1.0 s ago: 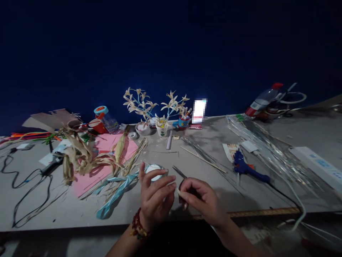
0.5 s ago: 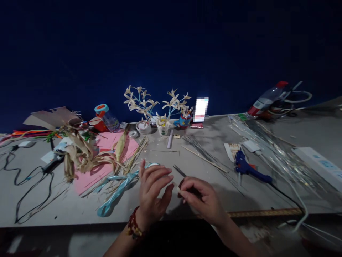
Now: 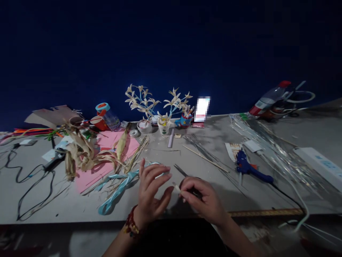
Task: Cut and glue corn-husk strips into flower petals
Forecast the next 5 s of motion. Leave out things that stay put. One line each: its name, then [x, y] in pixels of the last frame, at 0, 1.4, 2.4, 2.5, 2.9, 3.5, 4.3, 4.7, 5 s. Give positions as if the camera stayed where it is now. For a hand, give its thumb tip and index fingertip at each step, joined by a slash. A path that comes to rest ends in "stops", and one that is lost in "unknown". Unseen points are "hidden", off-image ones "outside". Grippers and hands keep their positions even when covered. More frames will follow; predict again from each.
small corn-husk petal: [177, 188] [177, 184] [176, 183] [175, 183] [175, 182] [175, 183] [174, 181] [178, 184] [181, 186]
left hand: [166, 182]/[170, 177] [167, 185]/[174, 186] [171, 185]/[176, 190] [169, 184]/[173, 189] [170, 186]/[174, 191] [171, 187]/[175, 188] [169, 183]/[172, 187] [161, 177]/[165, 182] [176, 185]/[179, 188]
right hand: [183, 191]/[183, 198] [184, 191]/[177, 191] [187, 180]/[182, 181] [193, 176]/[188, 176] [179, 183]/[176, 186] [182, 183]/[179, 186] [179, 183]/[175, 179] [189, 183]/[184, 182] [189, 188]/[182, 184]

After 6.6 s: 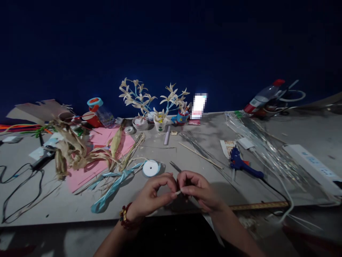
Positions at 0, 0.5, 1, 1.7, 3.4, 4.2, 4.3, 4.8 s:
small corn-husk petal: [178, 192] [177, 183] [175, 188] [169, 140] hidden [167, 129] stops
left hand: [177, 195]/[174, 198] [173, 188]/[175, 183] [173, 187]/[169, 188] [153, 162]/[155, 164] [154, 165]/[157, 168] stops
right hand: [182, 190]/[183, 190] [181, 181]/[183, 183] [180, 190]/[182, 190] [170, 141]/[169, 142] unknown

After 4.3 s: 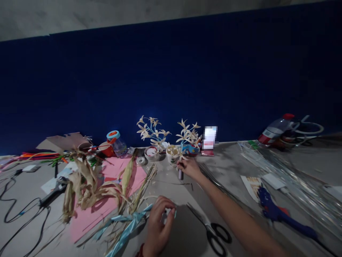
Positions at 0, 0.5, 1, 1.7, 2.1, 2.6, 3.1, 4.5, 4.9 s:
long corn-husk strip: hidden hidden hidden hidden hidden hidden hidden [143, 191] [180, 216]
left hand: [172, 209]/[175, 213] [173, 208]/[175, 213] [173, 209]/[175, 213] [172, 208]/[175, 213] [173, 208]/[175, 213] [196, 250]/[200, 244] [176, 247]/[182, 227] [141, 207]/[141, 213] [177, 237]/[177, 242]

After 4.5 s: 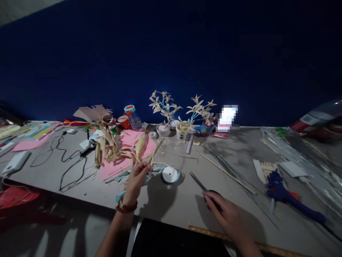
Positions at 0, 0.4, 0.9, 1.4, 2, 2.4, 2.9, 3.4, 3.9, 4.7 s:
long corn-husk strip: [153, 154] [182, 175] [186, 179] [191, 180] [199, 185] [202, 182] [209, 185] [207, 179] [205, 183] [202, 193]
left hand: [151, 164]/[151, 169] [177, 186]/[177, 191] [186, 189]/[182, 194] [186, 188]/[183, 196] [187, 186]/[185, 195] [186, 191]/[185, 198] [186, 192]/[186, 199] [187, 193]/[187, 202] [187, 198]/[187, 204] [184, 201]/[183, 205]
right hand: [209, 200]/[203, 195] [181, 187]/[178, 184] [185, 183]/[188, 189] [187, 186]/[189, 193] [188, 189]/[191, 193] [189, 189]/[191, 191] [190, 190]/[192, 195] [193, 186]/[194, 196] [196, 186]/[197, 194] [199, 188]/[201, 198]

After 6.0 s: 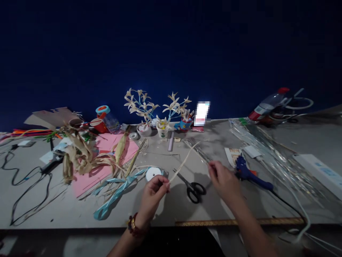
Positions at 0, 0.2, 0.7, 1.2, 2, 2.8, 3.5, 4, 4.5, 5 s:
long corn-husk strip: [182, 164] [188, 165] [193, 172] [178, 178] [179, 187] [186, 193] [188, 187] [184, 190] [188, 192] [180, 198]
thin wooden stick: [204, 160] [182, 186] [172, 187] [177, 193] [180, 196] [199, 189] [174, 193] [180, 200] [187, 190] [177, 196]
left hand: [169, 182]/[168, 184] [173, 183]/[172, 185] [173, 188]/[171, 191] [173, 191]/[172, 196] [176, 199]/[174, 202] [169, 198]/[167, 200] [176, 195]/[174, 198] [176, 198]/[174, 201] [174, 193]/[173, 197] [177, 200]/[175, 203]
right hand: [209, 168]/[206, 168] [185, 186]/[182, 189] [175, 187]/[178, 200] [178, 189]/[180, 205] [181, 193]/[186, 210] [200, 187]/[206, 207] [178, 195]/[178, 206] [180, 196]/[185, 213] [185, 197]/[184, 207] [179, 195]/[184, 214]

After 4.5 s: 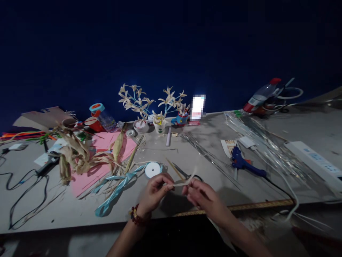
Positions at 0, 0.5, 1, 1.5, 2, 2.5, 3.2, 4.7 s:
long corn-husk strip: [186, 183] [178, 190] [179, 193] [180, 185] [180, 189] [183, 190] [181, 194] [173, 161]
thin wooden stick: [184, 181] [176, 187] [179, 190] [176, 185] [181, 186] [180, 188] [182, 189] [199, 161]
left hand: [173, 185]/[172, 189] [175, 191]/[174, 194] [173, 191]/[173, 194] [175, 187]/[174, 191] [172, 189]/[173, 190] [176, 194]/[177, 195] [173, 196]/[174, 199] [171, 174]/[169, 176]
right hand: [184, 187]/[183, 197] [177, 187]/[183, 204] [180, 188]/[188, 205] [177, 188]/[179, 199] [183, 184]/[188, 204] [181, 188]/[188, 208] [183, 188]/[192, 210] [180, 186]/[178, 180]

